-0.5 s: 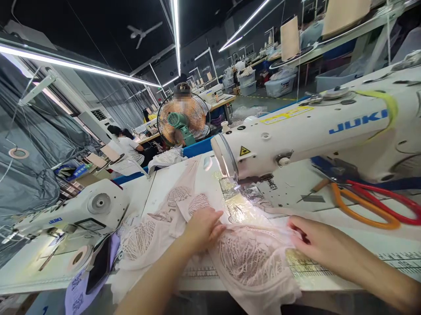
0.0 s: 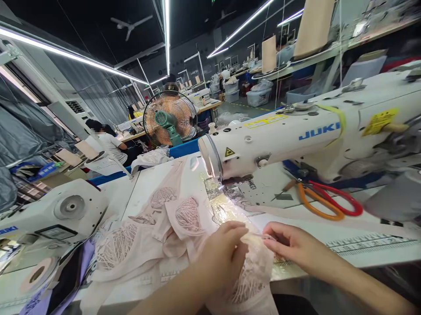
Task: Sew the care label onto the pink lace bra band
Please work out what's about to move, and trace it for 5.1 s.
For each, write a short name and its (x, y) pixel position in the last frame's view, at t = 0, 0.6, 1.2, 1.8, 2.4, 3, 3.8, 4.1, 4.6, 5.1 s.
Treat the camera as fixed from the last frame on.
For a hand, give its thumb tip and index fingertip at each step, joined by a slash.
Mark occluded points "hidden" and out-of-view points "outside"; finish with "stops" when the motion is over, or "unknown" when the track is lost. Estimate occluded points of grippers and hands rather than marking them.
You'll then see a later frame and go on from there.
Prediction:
pink lace bra: (243, 271) (234, 268) (227, 252) (222, 254) stops
thin metal unpicking tool: (289, 186) (289, 186) (264, 197) (236, 209) (237, 211) (269, 219) (244, 227) (243, 226) stops
left hand: (242, 245)/(250, 235) (253, 235)/(249, 236) (240, 221)/(233, 221) (234, 218)/(230, 218) (234, 219)/(233, 220) stops
right hand: (261, 238)/(269, 247) (261, 223)/(262, 230) (287, 191)/(275, 193) (240, 216)/(237, 222) (237, 216)/(243, 226) (259, 222)/(261, 224) (250, 230)/(241, 231) (250, 229)/(242, 232) (251, 230)/(241, 229) (251, 231)/(242, 227)

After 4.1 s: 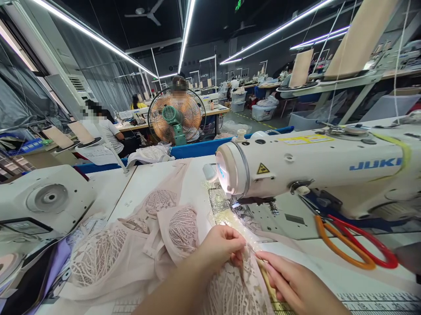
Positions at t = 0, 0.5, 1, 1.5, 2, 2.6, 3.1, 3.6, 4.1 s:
pink lace bra: (230, 287) (230, 287) (229, 287) (233, 288) (233, 291) (234, 291) (234, 291) (235, 295) (233, 295)
thin metal unpicking tool: (257, 255) (257, 255) (255, 251) (257, 252) (256, 248) (258, 252) (257, 253) (283, 244) (253, 239)
right hand: (268, 262)/(253, 261) (266, 262)/(251, 257) (264, 263)/(251, 254) (266, 262)/(258, 259) (263, 254)/(258, 258) (265, 258)/(264, 270) (263, 256)/(262, 270) (274, 248)/(289, 274) (249, 252)/(254, 262)

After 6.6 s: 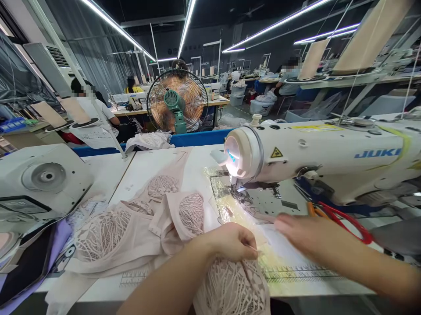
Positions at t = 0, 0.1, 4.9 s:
thin metal unpicking tool: (271, 220) (291, 229) hidden
right hand: (295, 241)/(289, 249) (296, 235)/(296, 243) (89, 229)/(100, 229)

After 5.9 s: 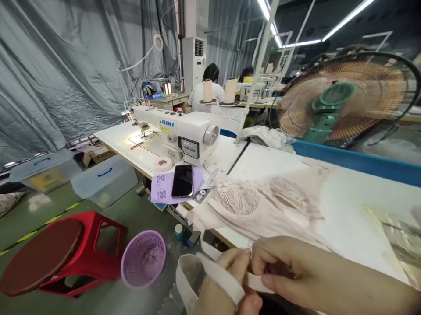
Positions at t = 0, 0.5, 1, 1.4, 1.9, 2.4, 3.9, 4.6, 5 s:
pink lace bra: (220, 280) outside outside outside outside outside outside outside outside
right hand: (259, 278)/(262, 283) outside outside outside outside outside outside unknown

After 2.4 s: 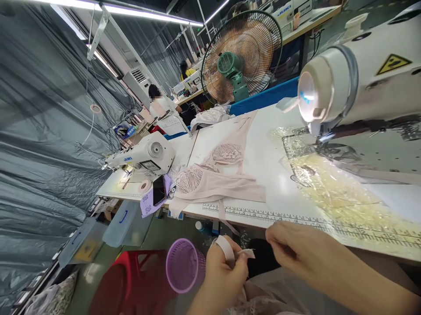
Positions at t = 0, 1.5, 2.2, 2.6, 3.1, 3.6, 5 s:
pink lace bra: (257, 296) (265, 294) (268, 293) (292, 270) (266, 231) (285, 281) (272, 256)
thin metal unpicking tool: hidden (260, 240) (288, 233) (314, 226) (308, 229) (302, 232) hidden
left hand: (244, 253)/(242, 261) (244, 256)/(247, 234) (254, 255)/(253, 253) (276, 260)/(271, 266) (293, 274)/(292, 270) (283, 248)/(293, 230) (274, 265)/(271, 248)
right hand: (273, 240)/(278, 256) (258, 254)/(270, 267) (284, 285)/(268, 268) (282, 235)/(285, 251) (275, 266)/(275, 266) (276, 243)/(287, 262) (273, 253)/(268, 261)

